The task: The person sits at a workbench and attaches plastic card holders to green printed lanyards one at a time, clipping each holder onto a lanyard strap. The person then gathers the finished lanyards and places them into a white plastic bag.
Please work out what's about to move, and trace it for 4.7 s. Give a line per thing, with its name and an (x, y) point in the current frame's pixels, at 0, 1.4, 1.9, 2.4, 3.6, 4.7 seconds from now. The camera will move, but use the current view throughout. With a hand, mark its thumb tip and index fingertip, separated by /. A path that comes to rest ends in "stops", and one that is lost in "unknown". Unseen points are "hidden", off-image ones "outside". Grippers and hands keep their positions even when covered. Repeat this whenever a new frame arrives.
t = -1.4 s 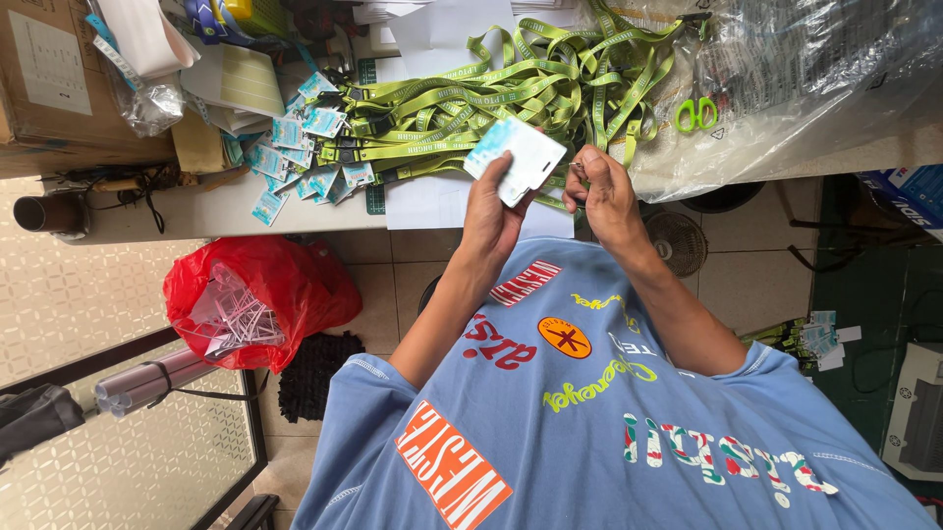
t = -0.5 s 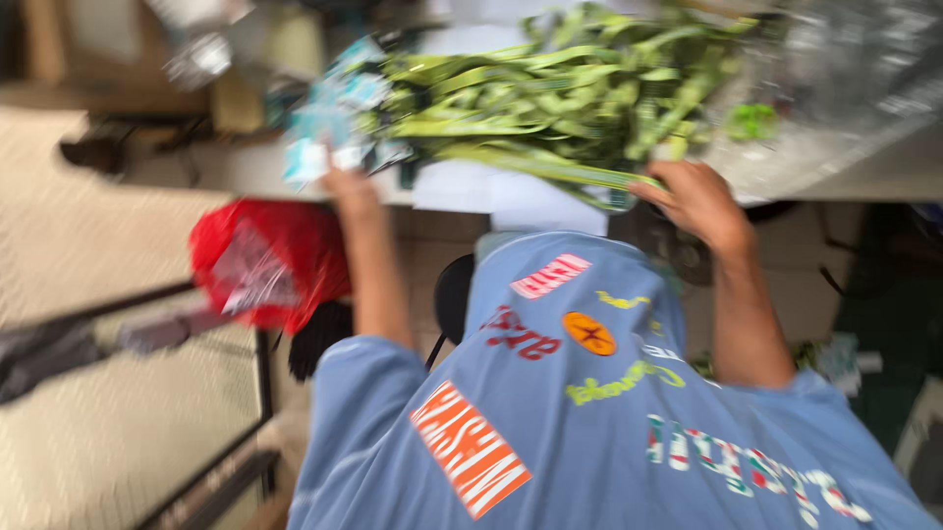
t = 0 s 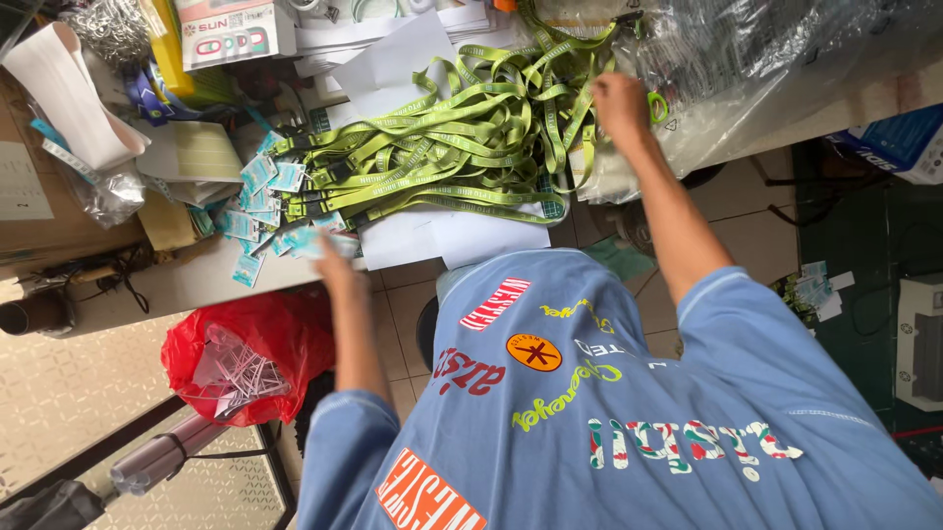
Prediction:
stack of blue and white ID cards: (317, 241) (487, 202) (495, 215) (458, 174) (214, 217) (421, 194)
green printed lanyard: (586, 125) (615, 160) (532, 221) (520, 216) (415, 189) (440, 185)
left hand: (314, 219)/(320, 218) (522, 199)/(517, 184) (513, 198)/(507, 187) (449, 176)/(465, 153) (211, 203)/(210, 202) (410, 182)/(437, 177)
right hand: (583, 74)/(585, 72) (639, 121)/(618, 131) (529, 164)/(525, 188) (532, 144)/(527, 173) (503, 193)/(522, 186) unknown

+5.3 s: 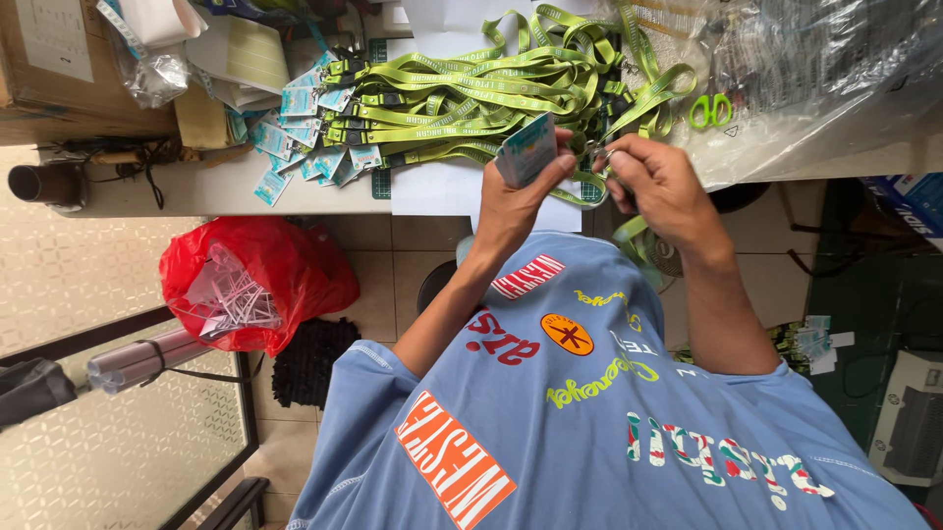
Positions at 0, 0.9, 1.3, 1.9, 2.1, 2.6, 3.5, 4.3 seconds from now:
stack of blue and white ID cards: (528, 150) (550, 174) (526, 156) (540, 152) (544, 157) (539, 159) (552, 139) (531, 145)
green printed lanyard: (626, 224) (584, 206) (580, 201) (578, 200) (577, 200) (573, 197) (565, 194) (565, 191)
left hand: (568, 163)/(568, 140) (580, 171)/(577, 155) (546, 159)/(559, 140) (544, 161)/(547, 148) (544, 163)/(551, 156) (544, 171)/(550, 149) (557, 149)/(568, 136) (537, 146)/(542, 143)
right hand: (616, 156)/(602, 167) (590, 144)/(583, 179) (599, 139)/(600, 179) (606, 134)/(609, 169) (604, 133)/(607, 166) (584, 141)/(582, 139) (597, 117)/(568, 135) (596, 136)/(569, 150)

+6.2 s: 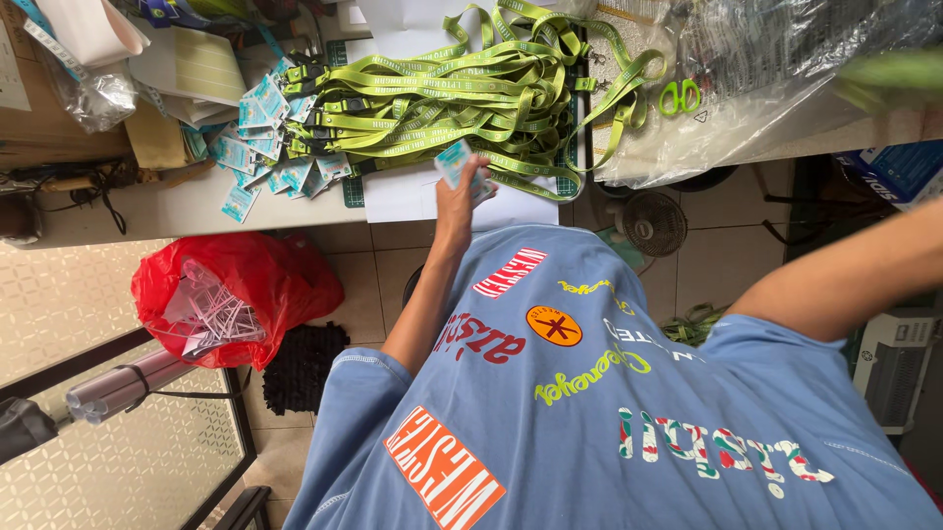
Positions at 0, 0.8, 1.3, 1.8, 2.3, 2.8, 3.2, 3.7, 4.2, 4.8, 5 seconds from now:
stack of blue and white ID cards: (463, 169) (505, 163) (529, 203) (505, 168) (514, 180) (212, 149) (337, 184) (449, 180) (490, 168) (499, 162) (506, 156)
green printed lanyard: hidden (573, 171) (566, 184) (555, 188) (550, 188) (445, 170) (472, 166) hidden hidden hidden hidden
green printed lanyard: (626, 91) (626, 91) (626, 91) (626, 91) (626, 91) (626, 91) (624, 86) (629, 90) (617, 88) (760, 76) (665, 99)
left hand: (474, 160)/(487, 164) (544, 166)/(551, 154) (549, 193)/(547, 181) (507, 170)/(508, 162) (506, 183)/(509, 185) (205, 136)/(212, 133) (334, 160)/(347, 160) (471, 169)/(476, 178) (489, 166)/(510, 160) (500, 162)/(519, 149) (504, 167)/(529, 147)

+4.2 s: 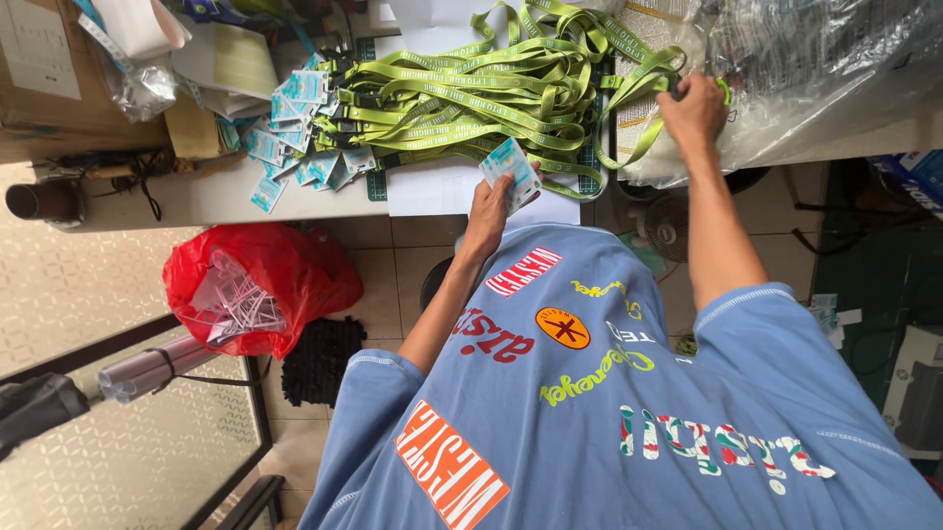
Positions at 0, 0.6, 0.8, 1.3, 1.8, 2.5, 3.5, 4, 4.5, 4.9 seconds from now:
stack of blue and white ID cards: (510, 172) (518, 166) (526, 161) (528, 169) (531, 191) (522, 169) (309, 178) (504, 202) (506, 167) (506, 145)
green printed lanyard: (641, 96) (790, 88) (688, 108) (641, 139) (635, 146) (636, 145) (479, 169) hidden hidden hidden
green printed lanyard: hidden hidden hidden (621, 51) (621, 51) (621, 51) (618, 58) (627, 71) (820, 135) (574, 202)
left hand: (509, 170)/(530, 164) (520, 167)/(539, 154) (524, 172)/(549, 152) (558, 176)/(560, 163) (544, 191)/(543, 171) (523, 172)/(527, 167) (280, 148)/(310, 147) (507, 191)/(519, 195) (503, 165)/(511, 160) (511, 147)/(512, 138)
right hand: (661, 85)/(679, 78) (897, 10)/(865, 28) (722, 86)/(704, 82) (572, 171)/(568, 167) (558, 164)/(553, 176) (571, 155)/(564, 158) (603, 80)/(609, 64) (662, 89)/(659, 74) (934, 191)/outside (582, 147)/(563, 141)

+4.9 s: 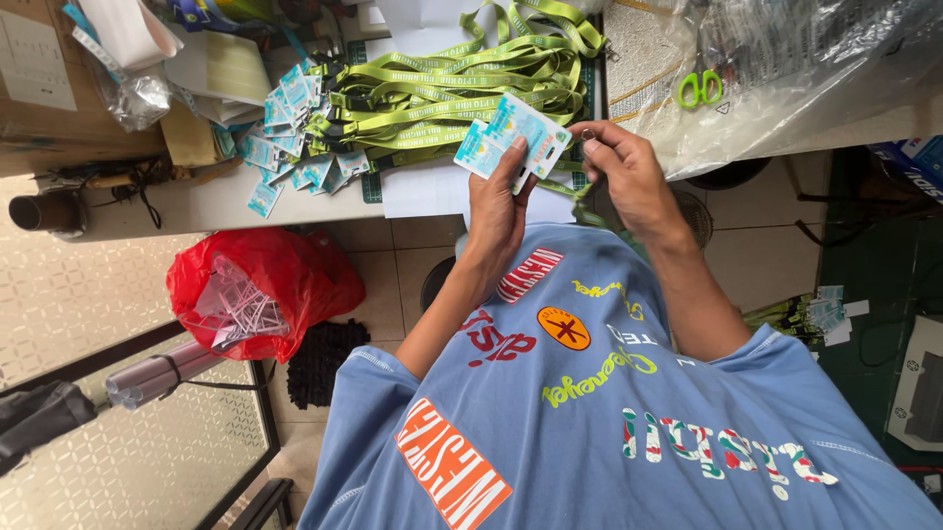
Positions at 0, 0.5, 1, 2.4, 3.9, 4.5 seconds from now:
stack of blue and white ID cards: (511, 143) (501, 141) (496, 142) (244, 151) (504, 157) (519, 161)
green printed lanyard: (584, 199) (558, 179) (551, 178) (464, 162) (458, 159) hidden
green printed lanyard: hidden hidden hidden hidden (916, 200) (574, 166)
left hand: (517, 144)/(517, 135) (505, 140)/(504, 131) (498, 140)/(498, 131) (250, 135)/(249, 131) (493, 154)/(527, 140) (560, 177)/(553, 151)
right hand: (590, 142)/(570, 137) (570, 139)/(550, 131) (566, 136)/(554, 140) (556, 181)/(580, 180) (915, 160)/(898, 150) (572, 152)/(574, 106)

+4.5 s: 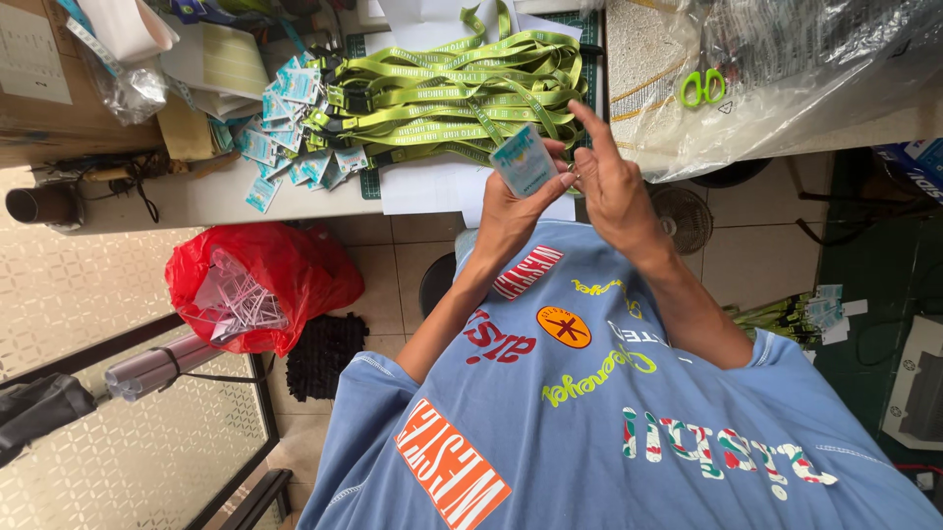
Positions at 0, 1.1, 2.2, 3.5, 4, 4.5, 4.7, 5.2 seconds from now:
green printed lanyard: (579, 165) (576, 157) (479, 143) hidden hidden hidden hidden hidden
black hole punch tool: hidden hidden hidden (570, 244) (619, 313) (760, 467) outside outside
left hand: (565, 177)/(559, 151) (535, 155)/(550, 157) (328, 194)/(352, 201) (580, 211)/(585, 222) (631, 292)/(633, 293) (773, 411)/(764, 411) (812, 464)/(801, 461) (869, 517)/(863, 516)
right hand: (578, 152)/(581, 106) (584, 141)/(580, 119) (596, 43)/(597, 18) (559, 274)/(593, 240) (575, 328)/(588, 315) (741, 480)/(748, 444) outside/(776, 513) outside

